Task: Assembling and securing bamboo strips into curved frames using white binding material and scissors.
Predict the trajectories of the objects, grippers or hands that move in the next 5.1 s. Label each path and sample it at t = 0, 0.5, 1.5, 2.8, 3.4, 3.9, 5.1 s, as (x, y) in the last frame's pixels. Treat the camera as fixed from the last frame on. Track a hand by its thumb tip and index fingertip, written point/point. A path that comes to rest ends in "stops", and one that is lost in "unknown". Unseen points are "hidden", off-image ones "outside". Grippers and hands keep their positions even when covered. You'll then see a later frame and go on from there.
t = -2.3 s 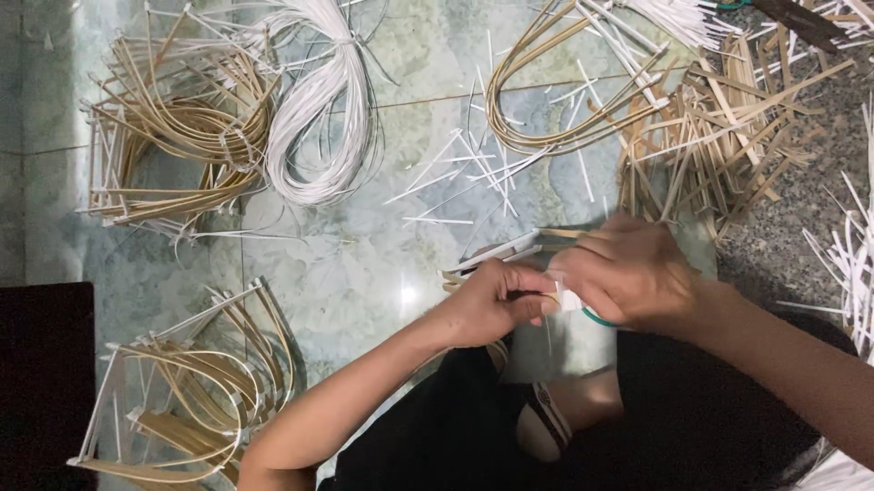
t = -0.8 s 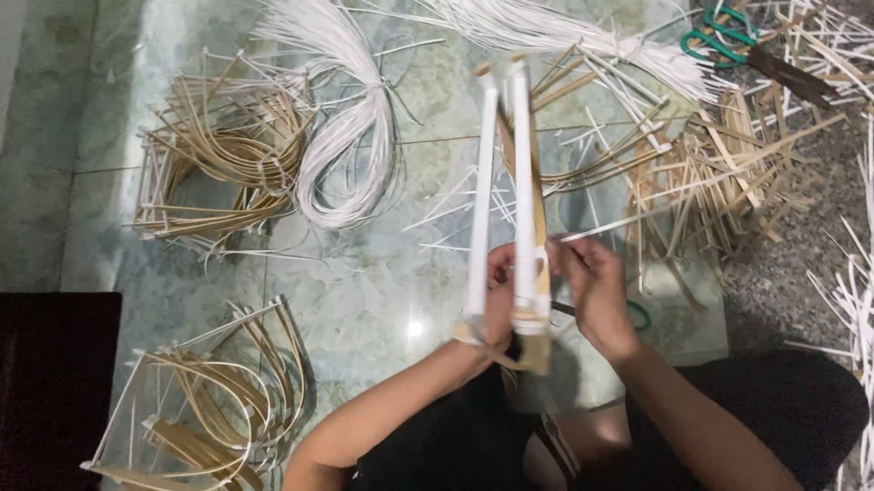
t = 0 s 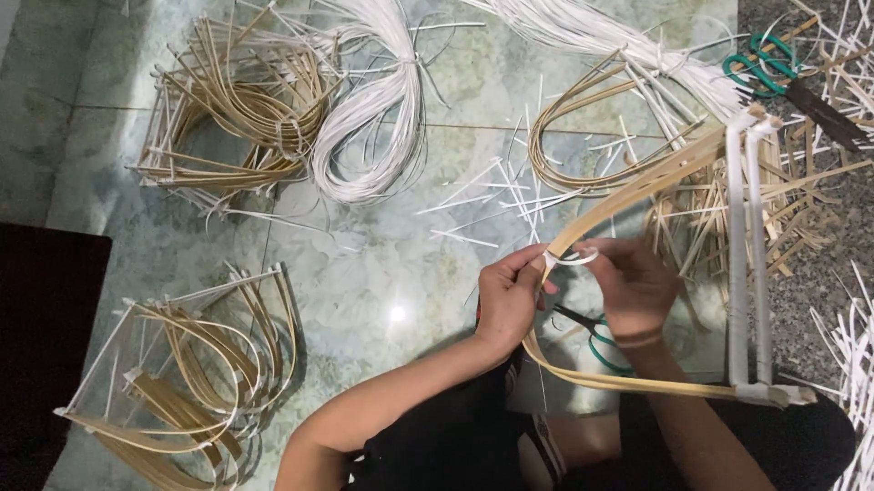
curved bamboo frame with white crossbars: (655, 259) (657, 259) (667, 276) (682, 317) (567, 191) (551, 219) (479, 172)
small green-handled scissors: (598, 334) (598, 334) (598, 334) (598, 334) (598, 334) (598, 334) (585, 322)
white binding strip: (574, 258) (566, 258) (568, 262) (547, 250) (572, 254) hidden (597, 270)
left hand: (541, 258)/(554, 248) (544, 261)/(557, 252) (543, 262)/(560, 253) (540, 255)/(550, 244) (583, 270)/(591, 236) (586, 271)/(581, 257) (528, 257)/(523, 242)
right hand: (592, 254)/(592, 243) (573, 258)/(574, 251) (572, 265)/(570, 252) (559, 357)/(568, 337) (596, 298)/(590, 293) (571, 309)/(580, 315) (544, 341)/(565, 302)

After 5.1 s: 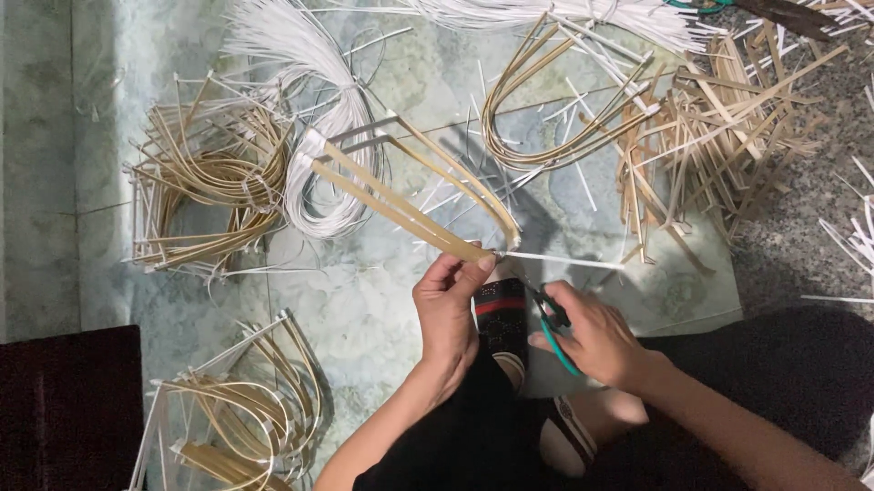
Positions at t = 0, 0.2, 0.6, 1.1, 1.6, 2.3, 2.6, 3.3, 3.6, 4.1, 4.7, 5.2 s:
curved bamboo frame with white crossbars: (417, 191) (403, 192) (399, 182) (394, 263) (393, 235) (540, 246) (558, 256) (532, 239) (531, 237) (526, 248) (541, 245) (549, 257)
small green-handled scissors: (549, 321) (544, 321) (553, 314) (587, 316) (617, 317) stops
short white binding strip: hidden hidden hidden hidden (526, 232) (595, 273) (578, 282) (603, 304) (603, 304) (603, 304) (603, 304) hidden
long white binding strip: hidden hidden hidden hidden hidden hidden hidden hidden hidden outside (567, 264) (535, 268)
left hand: (486, 263)/(480, 247) (486, 262)/(478, 249) (477, 259)/(470, 242) (384, 253)/(390, 227) (393, 271)/(400, 253) (516, 291)/(526, 275) (535, 299)/(542, 277) (508, 277)/(517, 261) (507, 279)/(515, 262) (508, 276)/(515, 264) (511, 281)/(523, 263) (526, 297)/(534, 270)
right hand: (533, 339)/(547, 294) (527, 332)/(547, 293) (539, 324)/(557, 311) (555, 284)/(558, 275) (539, 244)/(542, 240) (602, 286)/(596, 275) (582, 290)/(570, 278) (622, 269)/(621, 247) (848, 233)/(852, 235) (846, 235)/(854, 230) (586, 274)/(566, 257) (562, 291)/(545, 261)

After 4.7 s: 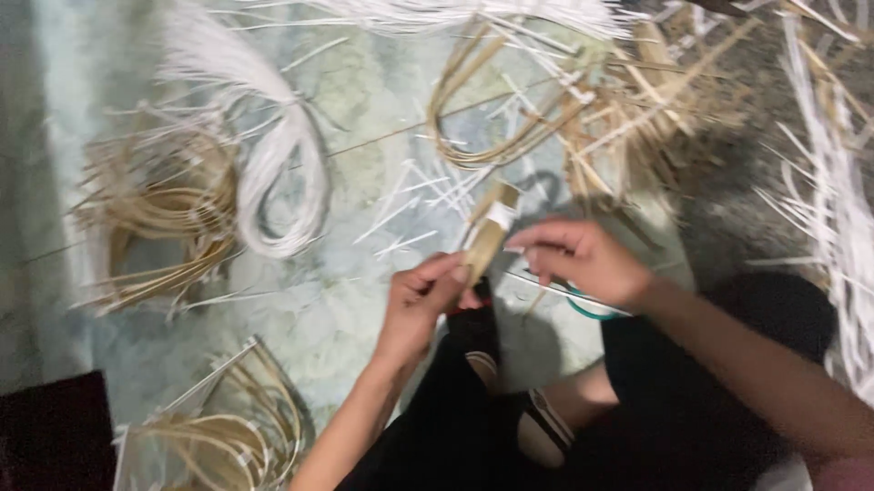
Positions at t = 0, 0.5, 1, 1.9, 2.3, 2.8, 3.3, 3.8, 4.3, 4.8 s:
curved bamboo frame with white crossbars: (486, 235) (495, 245) (474, 244) (488, 254) (469, 263) (471, 285) (473, 269) (459, 275) (469, 264) (457, 273)
long white binding strip: (516, 250) (483, 258) (487, 276) (532, 368) (516, 377) (500, 283) (516, 350) (567, 372) (493, 319) (494, 225)
left hand: (462, 273)/(473, 254) (477, 287)/(483, 260) (485, 291)/(495, 274) (478, 283)/(485, 280) (485, 302)/(499, 288) (494, 320)/(505, 309) (481, 288)/(489, 288) (490, 312)/(498, 300) (482, 291)/(488, 292) (481, 302)/(491, 305)
right hand: (535, 257)/(515, 243) (511, 276)/(493, 249) (501, 284)/(489, 263) (506, 317)/(497, 312) (505, 293)/(490, 282) (499, 275)/(511, 282) (494, 316)/(492, 313) (504, 281)/(501, 273) (501, 274)/(503, 269) (488, 280)/(480, 270)

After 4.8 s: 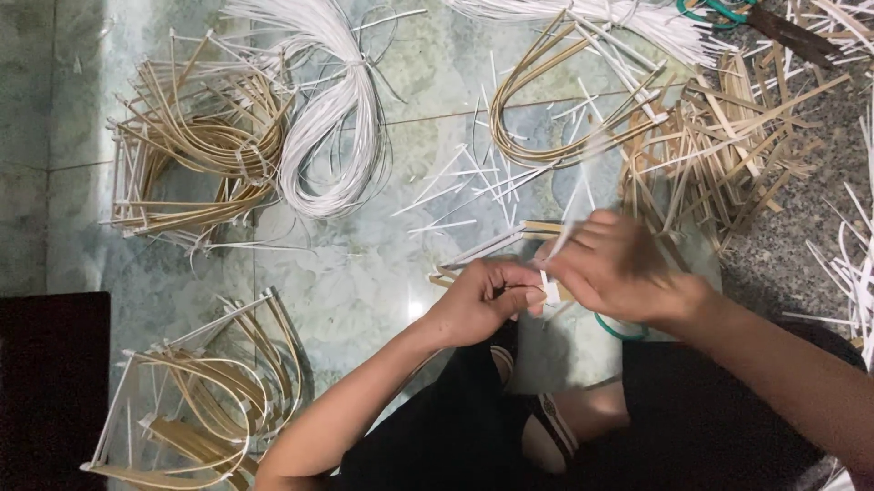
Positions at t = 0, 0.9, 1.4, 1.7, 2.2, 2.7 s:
curved bamboo frame with white crossbars: (516, 259) (536, 249) (526, 264) (526, 270) (596, 190) (612, 193)
long white binding strip: (571, 218) (543, 320) (559, 284) (559, 244) (576, 246) (596, 203)
left hand: (537, 293)/(545, 298) (535, 273)/(539, 281) (546, 310)/(559, 305) (551, 324)/(561, 300) (541, 324)/(557, 315) (542, 238)/(541, 224)
right hand: (552, 272)/(547, 261) (548, 308)/(540, 302) (564, 274)/(567, 269) (569, 266)/(583, 276) (572, 308)/(559, 310) (554, 218)/(549, 219)

